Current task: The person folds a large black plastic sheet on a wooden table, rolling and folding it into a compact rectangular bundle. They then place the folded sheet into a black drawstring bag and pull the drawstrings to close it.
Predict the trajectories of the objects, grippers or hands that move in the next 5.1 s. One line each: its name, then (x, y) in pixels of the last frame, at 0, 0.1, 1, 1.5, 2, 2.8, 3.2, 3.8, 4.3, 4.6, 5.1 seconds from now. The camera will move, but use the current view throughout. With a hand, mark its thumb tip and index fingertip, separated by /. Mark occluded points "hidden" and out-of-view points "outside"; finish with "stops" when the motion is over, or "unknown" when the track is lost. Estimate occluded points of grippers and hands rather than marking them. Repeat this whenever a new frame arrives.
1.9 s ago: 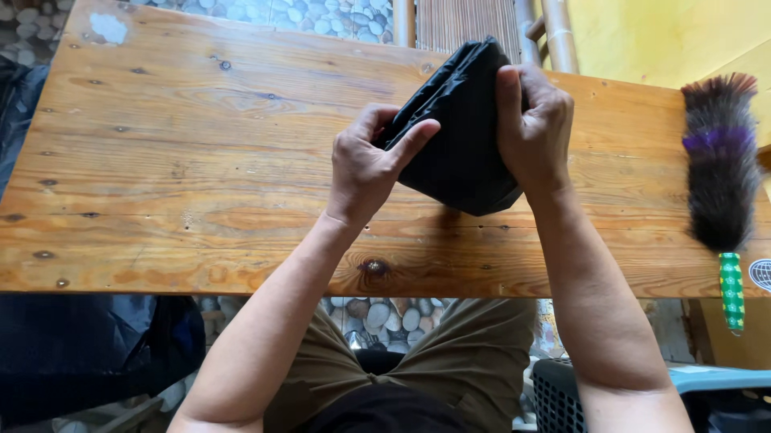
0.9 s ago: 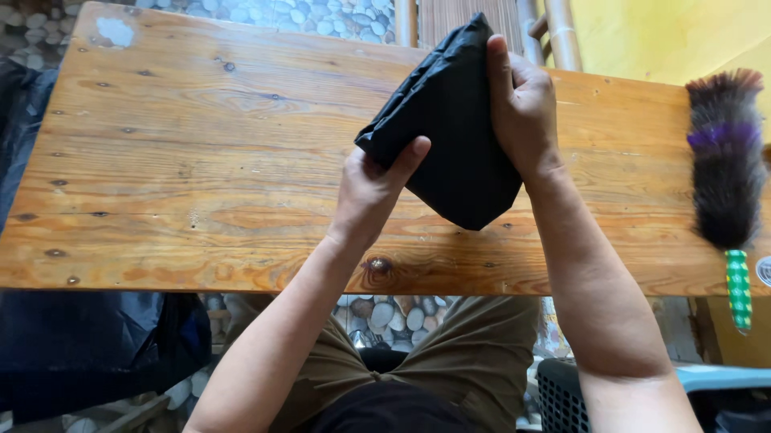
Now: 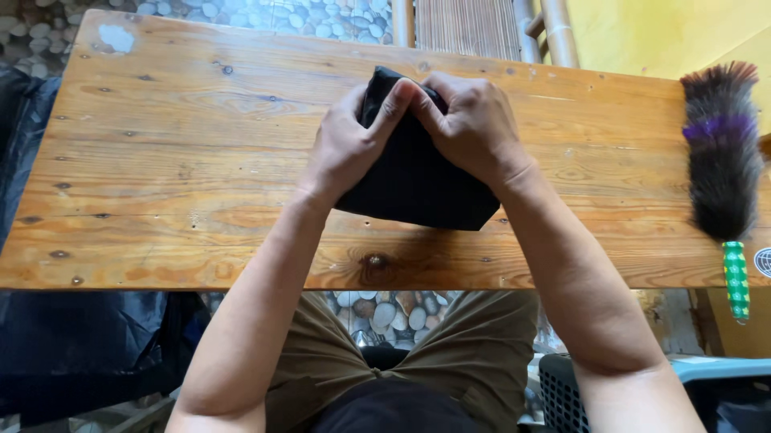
folded black plastic sheet: (412, 162) (413, 160) (395, 138) (407, 152) (408, 172) (404, 161) (405, 161) (409, 162) (406, 157) (405, 150) (393, 149)
left hand: (406, 95)/(393, 102) (404, 94)/(397, 118) (328, 107)/(320, 125) (364, 129)/(338, 142) (397, 140)/(379, 114) (405, 145)/(386, 135) (378, 138)/(367, 135) (376, 122)/(369, 145) (411, 139)/(367, 129) (399, 130)/(360, 96) (352, 147)/(338, 177)
right hand: (413, 89)/(437, 110) (422, 79)/(447, 119) (487, 139)/(483, 135) (499, 118)/(511, 80) (391, 157)/(405, 69) (395, 163)/(420, 122) (390, 150)/(418, 126) (397, 133)/(428, 131) (421, 110)/(422, 70) (415, 82)/(431, 105) (380, 65)/(383, 70)

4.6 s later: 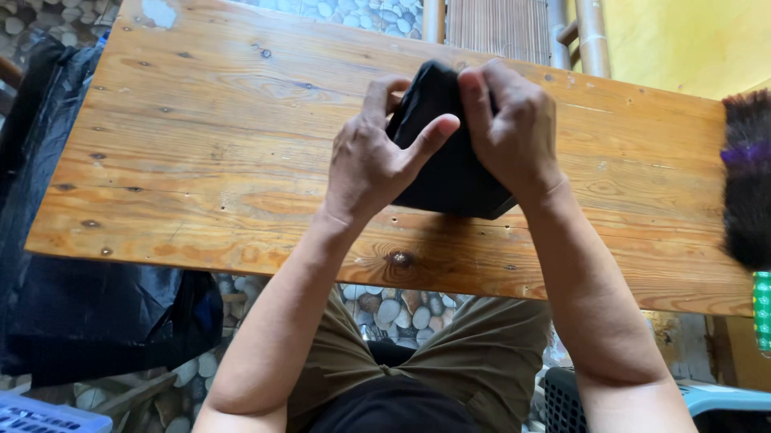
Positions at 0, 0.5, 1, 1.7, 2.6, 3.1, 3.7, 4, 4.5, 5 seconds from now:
folded black plastic sheet: (448, 147) (434, 145) (422, 158) (423, 155) (439, 95) (440, 96) (450, 104) (441, 100) (438, 103) (442, 116)
left hand: (449, 126)/(408, 88) (394, 139)/(374, 169) (423, 146)/(368, 86) (400, 128)/(353, 90) (427, 107)/(407, 90) (433, 115)/(407, 90) (435, 124)/(410, 97) (430, 111)/(403, 95) (426, 111)/(401, 96) (436, 112)/(419, 90)
right hand: (468, 79)/(478, 104) (433, 58)/(430, 63) (375, 74)/(396, 104) (382, 76)/(394, 105) (420, 87)/(431, 42) (416, 69)/(424, 54) (422, 58)/(431, 54) (422, 53)/(428, 31) (436, 52)/(460, 65) (427, 93)/(458, 67)

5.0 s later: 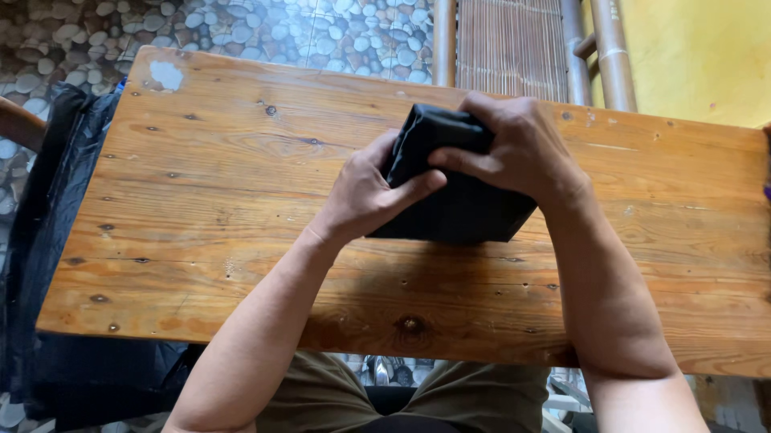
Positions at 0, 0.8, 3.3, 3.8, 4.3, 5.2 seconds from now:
folded black plastic sheet: (448, 180) (480, 125) hidden hidden (390, 175) (505, 198)
black VISION pouch with blue trim: hidden hidden outside outside outside (322, 173)
left hand: (441, 179)/(422, 154) (421, 156)/(395, 139) outside outside outside (402, 254)/(406, 214)
right hand: (431, 158)/(463, 128) (517, 76)/(537, 90) unknown

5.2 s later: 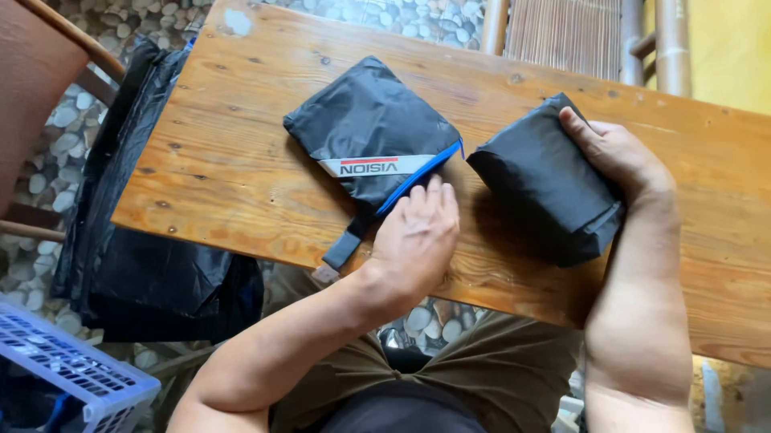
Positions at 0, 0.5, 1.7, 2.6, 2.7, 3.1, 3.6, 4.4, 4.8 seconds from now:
folded black plastic sheet: (548, 180) (551, 178) (543, 146) (484, 178) (480, 177) (474, 182) (475, 175) (494, 171) (495, 162)
black VISION pouch with blue trim: (371, 135) (365, 124) (402, 125) (342, 127) (338, 128) (334, 128) (332, 122) (370, 63) (424, 45)
left hand: (438, 221)/(446, 183) (462, 144)/(463, 112) (490, 64)/(473, 49) (426, 92)/(425, 88) (426, 91)/(421, 92) (402, 91)/(410, 89) (422, 91)/(412, 99) (445, 121)/(426, 105) (435, 133)/(415, 110)
right hand: (563, 112)/(555, 145) (574, 111)/(563, 149) (572, 94)/(602, 109) (459, 144)/(468, 102) (454, 141)/(466, 104) (445, 144)/(448, 111) (440, 136)/(433, 103) (492, 123)/(492, 83) (529, 110)/(548, 80)

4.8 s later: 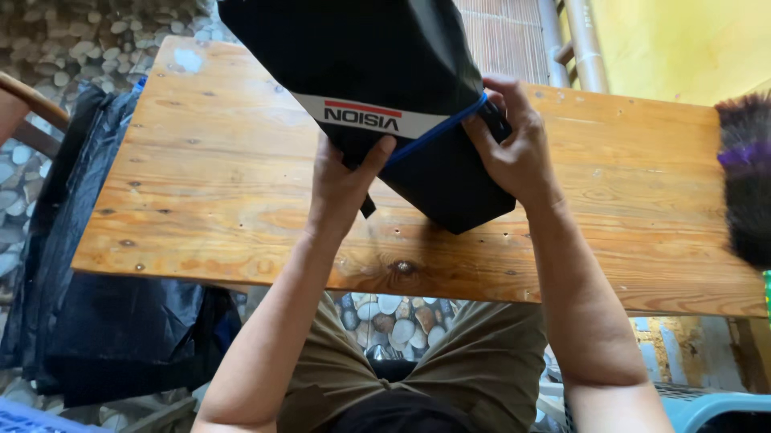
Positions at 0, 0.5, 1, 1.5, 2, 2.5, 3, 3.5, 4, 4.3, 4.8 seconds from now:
folded black plastic sheet: (443, 162) (447, 163) (441, 164) (439, 166) (465, 180) (449, 192) (459, 165) (421, 179) (419, 188) (418, 190) (424, 162)
black VISION pouch with blue trim: (367, 66) (386, 76) (417, 65) (390, 66) (345, 140) (334, 158) (375, 81) (345, 61) (356, 65) (350, 58) (316, 49)
left hand: (388, 142)/(367, 124) (419, 161)/(397, 138) (422, 154)/(395, 121) (409, 172)/(394, 139) (439, 175)/(430, 111) (437, 191)/(410, 157) (375, 157)/(301, 127) (379, 142)/(346, 112) (391, 159)/(354, 132) (386, 169)/(353, 148) (329, 148)/(328, 132)
right hand: (465, 114)/(477, 88) (484, 110)/(501, 82) (479, 149)/(492, 110) (457, 166)/(481, 120) (479, 189)/(488, 139) (437, 192)/(451, 157) (475, 155)/(491, 108) (450, 177)/(466, 110) (428, 179)/(447, 154) (429, 186)/(448, 157) (466, 217)/(481, 164)

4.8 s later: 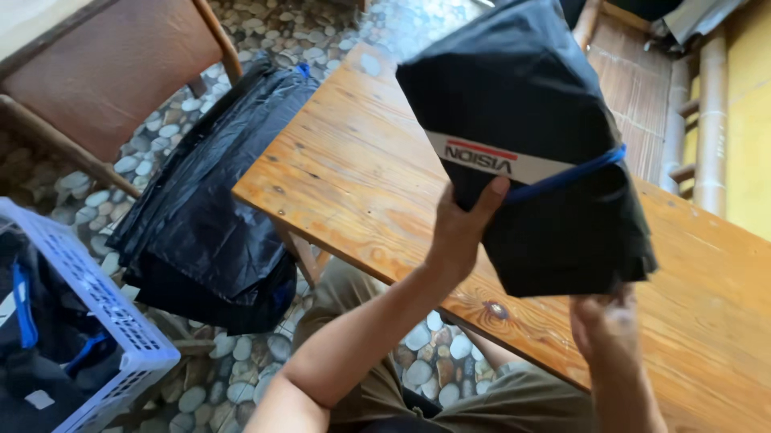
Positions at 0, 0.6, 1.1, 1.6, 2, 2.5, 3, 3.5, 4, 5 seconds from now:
folded black plastic sheet: (566, 229) (591, 246) (599, 246) (620, 246) (628, 256) (640, 274) (633, 272) (636, 278) (742, 225) (634, 275)
black VISION pouch with blue trim: (512, 102) (540, 121) (548, 133) (559, 139) (503, 197) (507, 231) (506, 248) (514, 251) (645, 136) (599, 162)
left hand: (504, 185)/(491, 170) (526, 215)/(514, 190) (491, 229)/(488, 232) (514, 242)/(513, 235) (548, 250)/(584, 166) (575, 279)/(591, 217) (578, 277)/(573, 240) (596, 285)/(593, 243) (574, 204)/(521, 166) (583, 232)/(568, 196)
right hand: (578, 293)/(611, 251) (556, 271)/(599, 249) (561, 264)/(593, 251) (586, 267)/(609, 260) (636, 299)/(640, 261) (664, 302)/(676, 294) (671, 307)/(699, 308) (655, 300)/(636, 254) (695, 236)/(722, 215) (589, 277)/(600, 262)

